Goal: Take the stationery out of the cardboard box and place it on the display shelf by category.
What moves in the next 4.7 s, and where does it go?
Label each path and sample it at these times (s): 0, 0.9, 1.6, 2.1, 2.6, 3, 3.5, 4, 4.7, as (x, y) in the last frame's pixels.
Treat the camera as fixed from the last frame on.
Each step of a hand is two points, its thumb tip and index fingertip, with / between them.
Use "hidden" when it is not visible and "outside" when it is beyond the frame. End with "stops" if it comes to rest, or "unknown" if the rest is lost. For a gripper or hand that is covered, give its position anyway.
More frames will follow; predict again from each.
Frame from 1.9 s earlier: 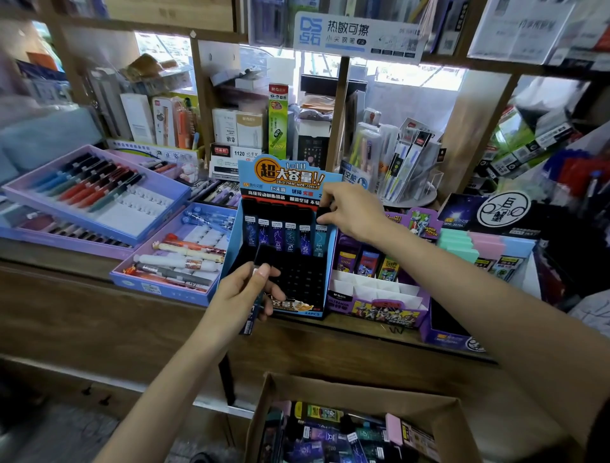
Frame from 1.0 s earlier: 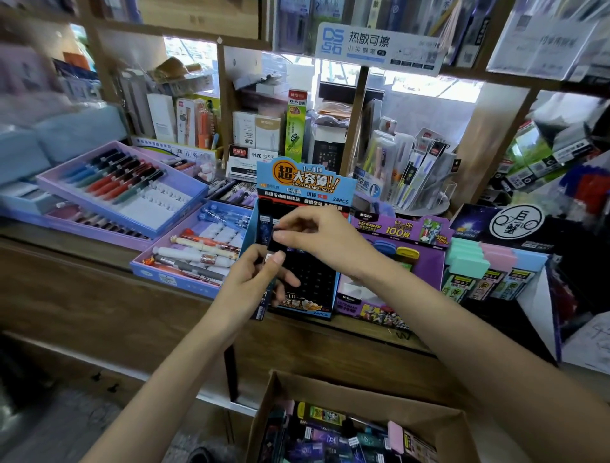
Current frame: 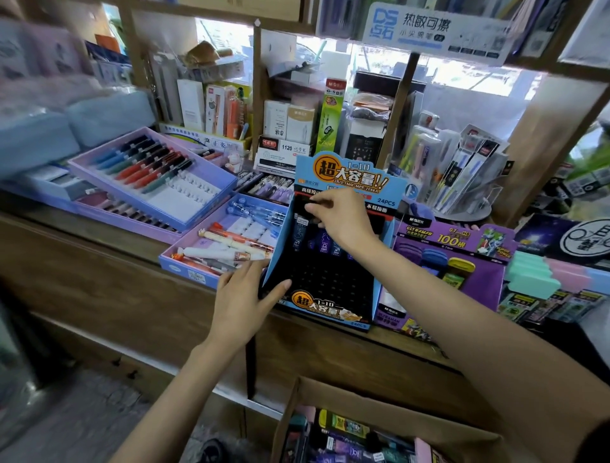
yellow cartoon lead case: hidden outside outside outside outside outside (346, 446) outside (361, 460)
gray-blue lead case with dark cap: hidden hidden hidden hidden hidden hidden (387, 437) (413, 455) (394, 444)
left hand: (286, 277)/(270, 258) (346, 440)/(347, 421) outside outside outside outside outside outside outside
right hand: (306, 205)/(308, 199) (420, 440)/(407, 420) outside outside outside outside outside outside outside

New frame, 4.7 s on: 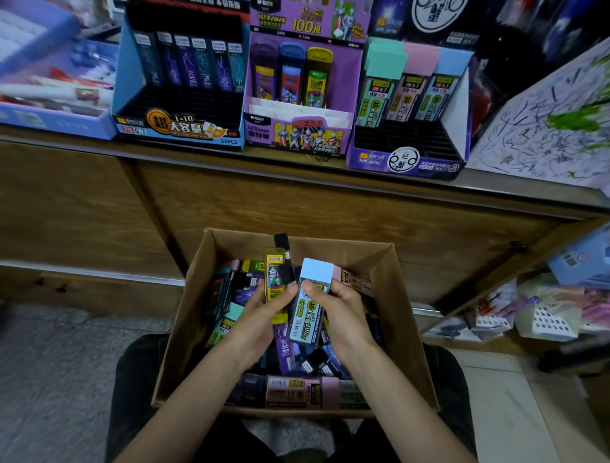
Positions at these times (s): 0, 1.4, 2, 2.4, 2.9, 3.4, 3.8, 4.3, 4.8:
wide lead case with light blue cap: (310, 302) (330, 181) (465, 59) (451, 75) (445, 86) stops
yellow cartoon lead case: (276, 284) (232, 177) (255, 120) (263, 123) (268, 120) (266, 118) (208, 112) (106, 127) (113, 137)
dark pink lead case with black cap: (286, 267) (274, 199) (306, 124) (321, 126) (328, 123) (321, 121) (282, 75) (168, 15) (165, 48)
gray-blue lead case with dark cap: (282, 245) (237, 115) (274, 37) (291, 39) (299, 33) (289, 29) (209, 5) (52, 24) (54, 40)
purple and teal lead case: hidden (245, 174) (277, 109) (293, 110) (298, 105) (293, 106) (237, 110) (121, 123) (119, 133)
purple lead case with black cap: (283, 344) (234, 243) (263, 172) (279, 174) (285, 171) (280, 172) (215, 164) (107, 180) (101, 186)
left hand: (298, 288)/(300, 275) (267, 174)/(256, 175) (295, 96)/(287, 103) (311, 102)/(301, 106) (317, 96)/(308, 99) (307, 91)/(303, 99) (229, 78)/(235, 90) (97, 87)/(119, 104) (97, 103)/(116, 114)
right hand: (301, 285)/(299, 279) (335, 152)/(321, 149) (482, 49)/(491, 28) (458, 65)/(461, 53) (463, 64)/(467, 56) (312, 114)/(313, 102) (287, 74)/(293, 68) (173, 18)/(179, 10) (167, 44)/(175, 39)

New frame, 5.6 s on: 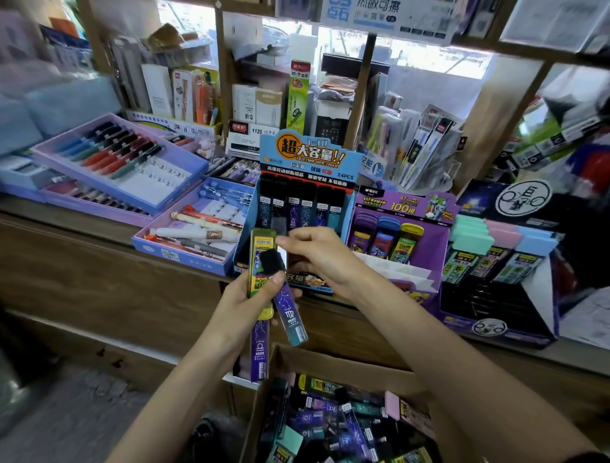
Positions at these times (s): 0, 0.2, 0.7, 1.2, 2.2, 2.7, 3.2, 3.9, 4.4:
yellow cartoon lead case: (261, 269) (264, 268) (242, 263) (236, 265) (265, 268) (244, 269) (244, 272) (248, 266) (264, 239)
gray-blue lead case with dark cap: (281, 248) (302, 245) (299, 207) (295, 214) stops
purple and teal lead case: (284, 299) (287, 293) (265, 291) (259, 290) (289, 298) (318, 198) (306, 211) (305, 215) (306, 216)
purple lead case with black cap: (260, 347) (270, 340) (247, 338) (242, 337) (267, 342) (238, 341) (235, 343) (243, 337) (290, 298)
left hand: (283, 274)/(285, 272) (285, 269)/(289, 266) (264, 269)/(268, 270) (256, 269)/(260, 269) (284, 266)/(291, 268) (252, 262)/(259, 260) (252, 267)/(259, 265) (255, 260)/(263, 263) (264, 230)/(276, 220)
right hand: (278, 240)/(273, 246) (305, 229)/(301, 240) (300, 190)/(306, 189) (298, 202)/(303, 198) (272, 254)/(275, 263) (321, 178)/(324, 179) (308, 188)/(310, 185) (304, 200)/(322, 219) (291, 303)/(289, 306)

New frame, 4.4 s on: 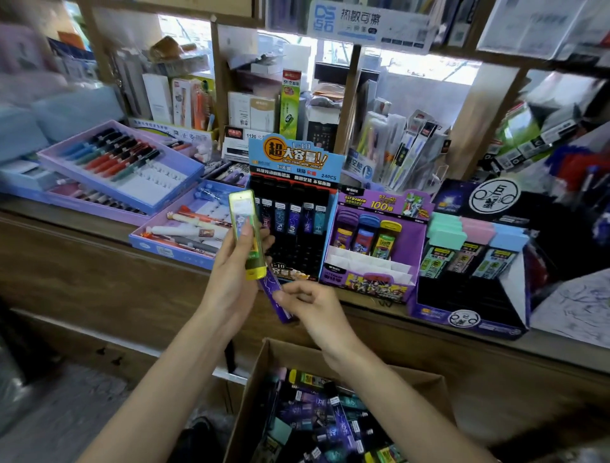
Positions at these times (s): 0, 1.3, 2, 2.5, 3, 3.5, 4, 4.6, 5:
yellow cartoon lead case: (248, 234) (251, 240) (253, 252) (265, 249) (338, 260) (392, 226) (382, 243) (382, 238) (382, 238)
purple lead case with black cap: (274, 290) (304, 213) (309, 216) (307, 218) stops
left hand: (247, 225)/(259, 217) (258, 237)/(263, 235) (250, 244)/(254, 247) (264, 238)/(271, 234) (344, 259)/(349, 250) (334, 260)/(321, 240) (334, 260)/(321, 243) (327, 367)/(327, 352) outside/(322, 459)
right hand: (274, 294)/(271, 296) (309, 193)/(313, 184) (308, 202)/(312, 196) (301, 188)/(310, 184) (345, 243)/(346, 236) (407, 220)/(411, 213) (392, 234)/(396, 231) (405, 371)/(397, 348) outside

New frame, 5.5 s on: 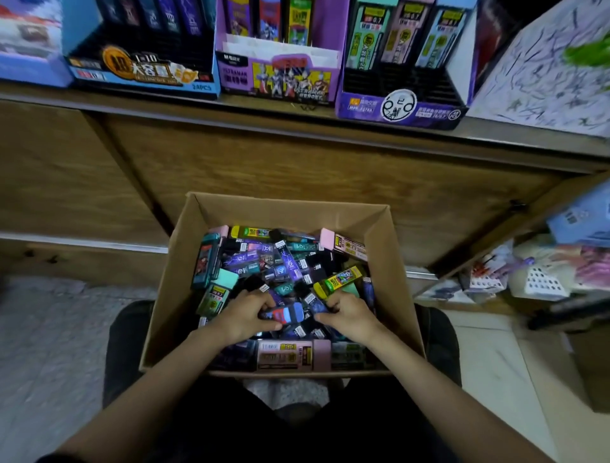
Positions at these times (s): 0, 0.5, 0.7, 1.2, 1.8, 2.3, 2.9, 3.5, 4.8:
blue and red cartoon lead case: (282, 314) (274, 296) (273, 281) (293, 262) (283, 305) (275, 298) (196, 187) (67, 68) (76, 70)
blue lead case with black cap: (315, 305) (316, 305) (319, 296) (347, 259) (327, 227) (342, 202) (312, 128) outside outside
dark blue lead case with black cap: hidden hidden hidden (343, 308) (329, 279) (311, 263) (235, 142) (115, 28) (115, 30)
blue-violet lead case with black cap: hidden hidden hidden (332, 299) (315, 272) (298, 255) (213, 140) (91, 31) (98, 40)
green lead case with black cap: hidden hidden hidden (322, 287) (303, 261) (285, 247) (190, 130) (58, 20) (69, 31)
left hand: (281, 323)/(275, 311) (276, 306)/(269, 305) (276, 293)/(270, 292) (306, 270)/(303, 264) (324, 296)/(327, 280) (307, 280)/(308, 273) (234, 155)/(234, 151) (113, 37)/(119, 42) (117, 43)/(122, 48)
right hand: (313, 315)/(325, 315) (309, 312)/(316, 308) (316, 306)/(319, 298) (344, 271)/(347, 261) (323, 242)/(325, 233) (334, 211)/(330, 204) (313, 118)/(305, 124) outside outside

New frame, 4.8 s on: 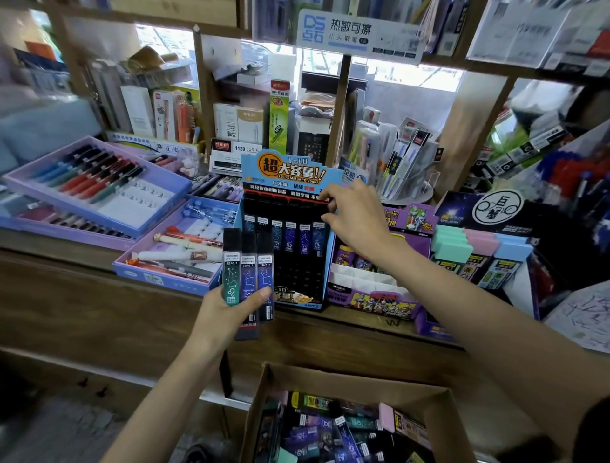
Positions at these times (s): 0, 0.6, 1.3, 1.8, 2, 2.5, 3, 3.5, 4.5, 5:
blue and red cartoon lead case: (248, 324) (252, 320) (202, 327) (200, 332) (203, 332) (225, 335) (216, 312) (212, 320) (237, 305) (221, 309)
dark blue lead case with black cap: (265, 275) (273, 271) (258, 215) (247, 231) stops
blue-violet lead case with black cap: (248, 275) (256, 270) (202, 280) (202, 284) (205, 285) (235, 284) (279, 217) (262, 231) (258, 234) (258, 234)
green lead case with black cap: (232, 271) (238, 265) (183, 277) (184, 282) (187, 284) (217, 281) (208, 280) (221, 293) (266, 263) (276, 233)
left hand: (269, 290)/(267, 287) (275, 284)/(272, 278) (217, 292)/(221, 289) (218, 297)/(223, 298) (221, 298)/(225, 299) (245, 296)/(249, 296) (210, 279)/(235, 302) (222, 293)/(231, 291) (247, 285)/(257, 287) (228, 289)/(238, 294)
right hand: (321, 211)/(320, 197) (300, 220)/(297, 228) (267, 200)/(269, 198) (254, 215)/(256, 212) (249, 214)/(252, 219) (233, 266)/(237, 269) (281, 204)/(283, 201) (260, 218)/(265, 216) (278, 239)/(276, 240) (281, 213)/(285, 206)

